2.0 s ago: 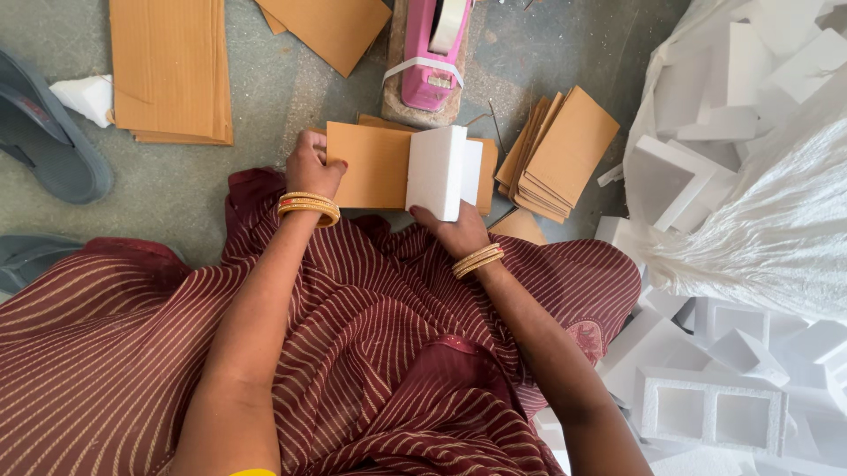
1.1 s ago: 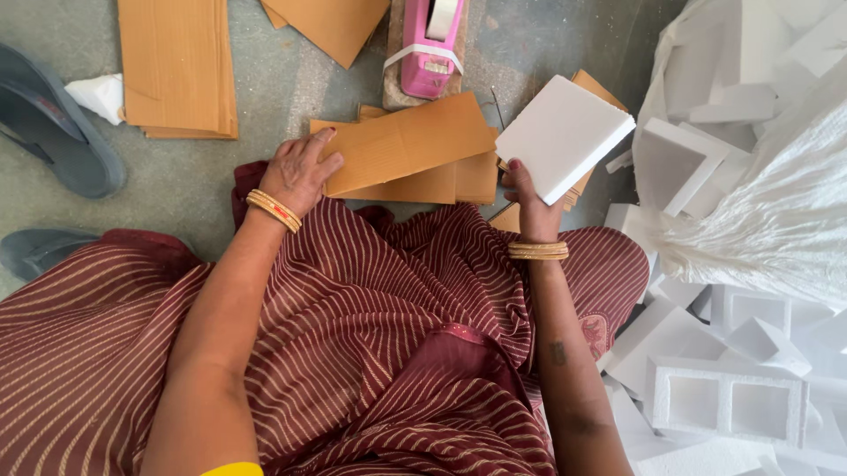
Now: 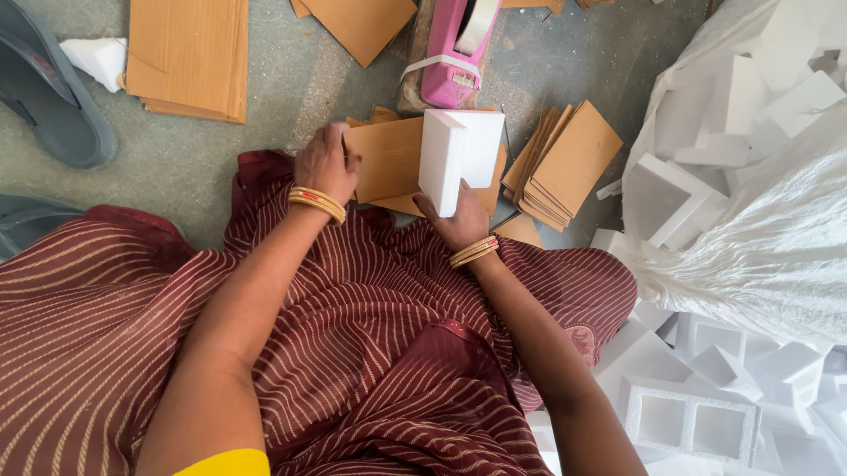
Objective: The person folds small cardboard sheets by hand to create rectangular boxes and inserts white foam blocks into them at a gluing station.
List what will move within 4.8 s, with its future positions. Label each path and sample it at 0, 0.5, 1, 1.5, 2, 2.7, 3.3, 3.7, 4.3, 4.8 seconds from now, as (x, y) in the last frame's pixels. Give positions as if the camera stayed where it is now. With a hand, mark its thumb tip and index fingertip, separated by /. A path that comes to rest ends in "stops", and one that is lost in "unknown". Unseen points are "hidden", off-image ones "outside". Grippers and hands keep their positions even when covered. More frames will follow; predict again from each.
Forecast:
white L-shaped foam block: (458, 156) (463, 159) (458, 165) (446, 160) (445, 161) (436, 164) (437, 149) (437, 155) (444, 160) (453, 153)
long brown cardboard sheet: (393, 159) (402, 161) (391, 168) (391, 166) (402, 134) (403, 138) (404, 142) (409, 143) (439, 129) (465, 118)
left hand: (354, 157)/(341, 130) (363, 150)/(354, 144) (352, 144)/(341, 140) (372, 137)/(366, 150) (426, 168)/(388, 121) (408, 169)/(392, 122) (398, 190)/(381, 153) (395, 180)/(381, 156) (430, 135)/(442, 112) (429, 128)/(447, 104)
right hand: (416, 198)/(440, 185) (423, 200)/(440, 192) (420, 203)/(438, 195) (405, 205)/(429, 193) (407, 224)/(420, 192) (491, 156)/(483, 169) (477, 193)/(495, 170) (463, 206)/(478, 179) (495, 166)/(514, 158) (587, 169)/(627, 116)

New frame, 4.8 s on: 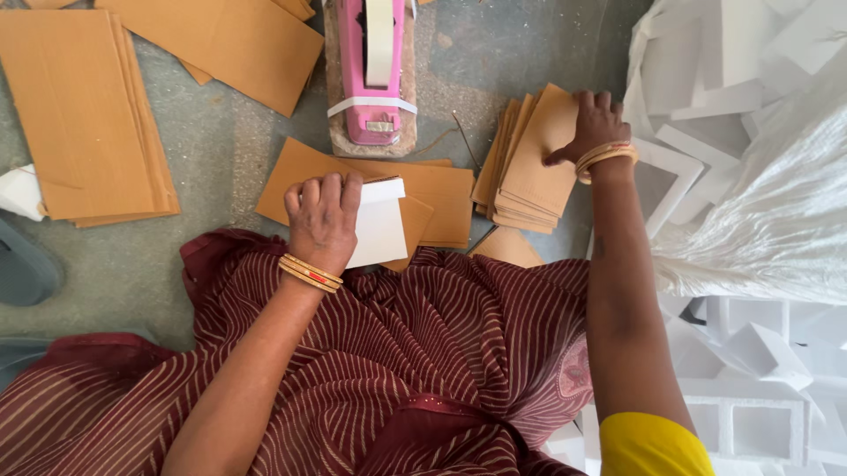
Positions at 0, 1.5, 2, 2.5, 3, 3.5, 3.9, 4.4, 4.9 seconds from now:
white L-shaped foam block: (377, 222) (357, 216) (365, 209) (356, 205) (356, 203) (369, 204) (366, 202) (372, 200) (380, 191)
small brown cardboard sheet: (548, 148) (380, 227) (379, 225) (367, 222) (377, 224) (385, 222) (383, 221) (374, 224) (380, 218)
left hand: (343, 202)/(353, 174) (347, 210)/(341, 182) (352, 220)/(340, 193) (343, 218)/(332, 187) (360, 211)/(331, 183) (356, 215)/(344, 189) (354, 212)/(344, 187) (359, 208)/(350, 183) (345, 210)/(353, 184)
right hand: (549, 168)/(580, 99) (367, 217)/(366, 178) (365, 216)/(375, 179) (371, 215)/(382, 183) (366, 213)/(384, 177) (403, 202)/(394, 168) (386, 103)/(385, 116) (380, 223)/(381, 224) (379, 208)/(416, 188)

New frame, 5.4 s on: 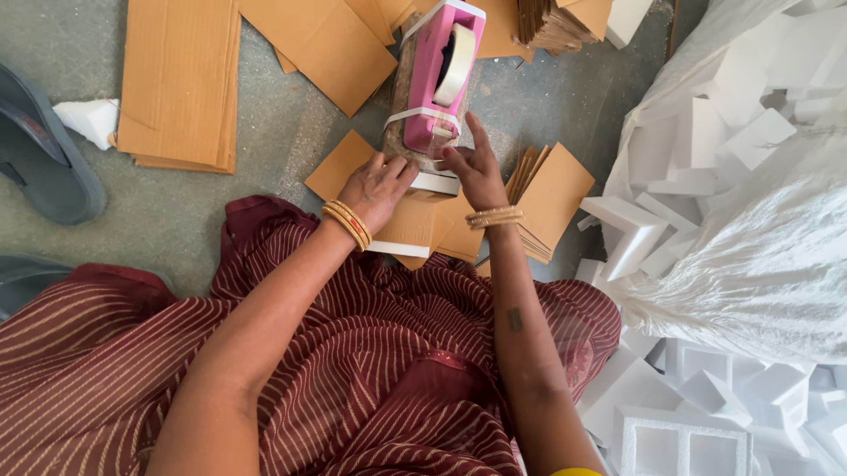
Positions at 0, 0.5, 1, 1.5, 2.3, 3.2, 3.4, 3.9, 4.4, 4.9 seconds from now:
white L-shaped foam block: (431, 186) (420, 201) (405, 198) (438, 179) (429, 174) (429, 174) (428, 173) (429, 177) (430, 192) (425, 198)
small brown cardboard sheet: (412, 221) (408, 223) (402, 226) (389, 187) (416, 214) (401, 216) (401, 213) (410, 217) (412, 222) (411, 224)
left hand: (393, 187)/(411, 164) (387, 195)/(407, 173) (374, 195)/(377, 171) (375, 208)/(355, 211) (405, 182)/(408, 151) (401, 176)/(405, 154) (401, 177)/(408, 154) (384, 180)/(406, 160) (390, 191)/(408, 168) (388, 195)/(408, 172)
right hand: (451, 154)/(469, 119) (425, 170)/(451, 126) (435, 182)/(430, 187) (430, 220)/(467, 168) (450, 177)/(460, 144) (417, 198)/(415, 200) (417, 189)/(428, 196) (465, 168)/(478, 132) (443, 149)/(464, 117) (432, 173)/(457, 130)

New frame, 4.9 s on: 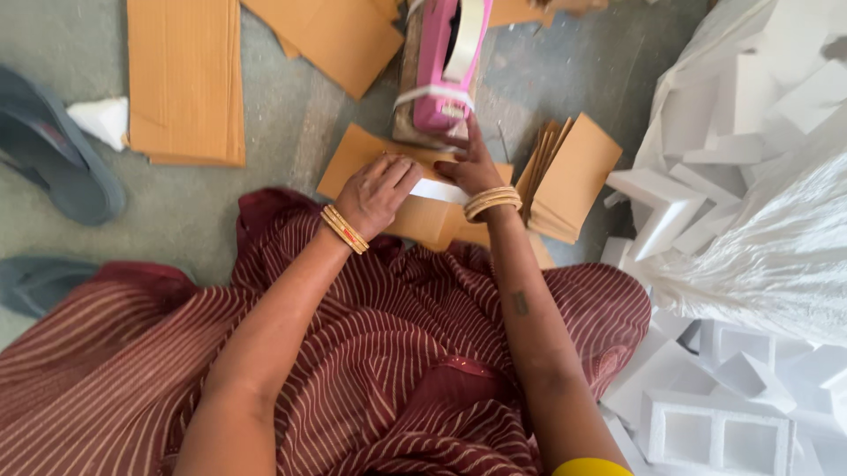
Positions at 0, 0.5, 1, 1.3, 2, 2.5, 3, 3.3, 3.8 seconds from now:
white L-shaped foam block: (434, 192) (423, 197) (429, 161) (422, 176) (422, 165) (435, 168) (434, 173) (432, 175) (430, 191)
small brown cardboard sheet: (421, 219) (420, 227) (430, 199) (435, 200) (435, 187) (440, 183) (439, 188) hidden hidden
left hand: (395, 191)/(413, 167) (385, 191)/(397, 170) (394, 227)/(368, 180) (417, 196)/(406, 142) (412, 178)/(403, 141) (416, 179)/(407, 140) (414, 182)/(406, 142) (416, 185)/(405, 143) (415, 198)/(408, 165)
right hand: (441, 163)/(467, 115) (453, 164)/(458, 148) (463, 215)/(478, 179) (462, 208)/(464, 174) (452, 148)/(447, 152) (433, 184)/(433, 192) (493, 169)/(506, 151) (441, 138)/(463, 92) (436, 167)/(466, 112)

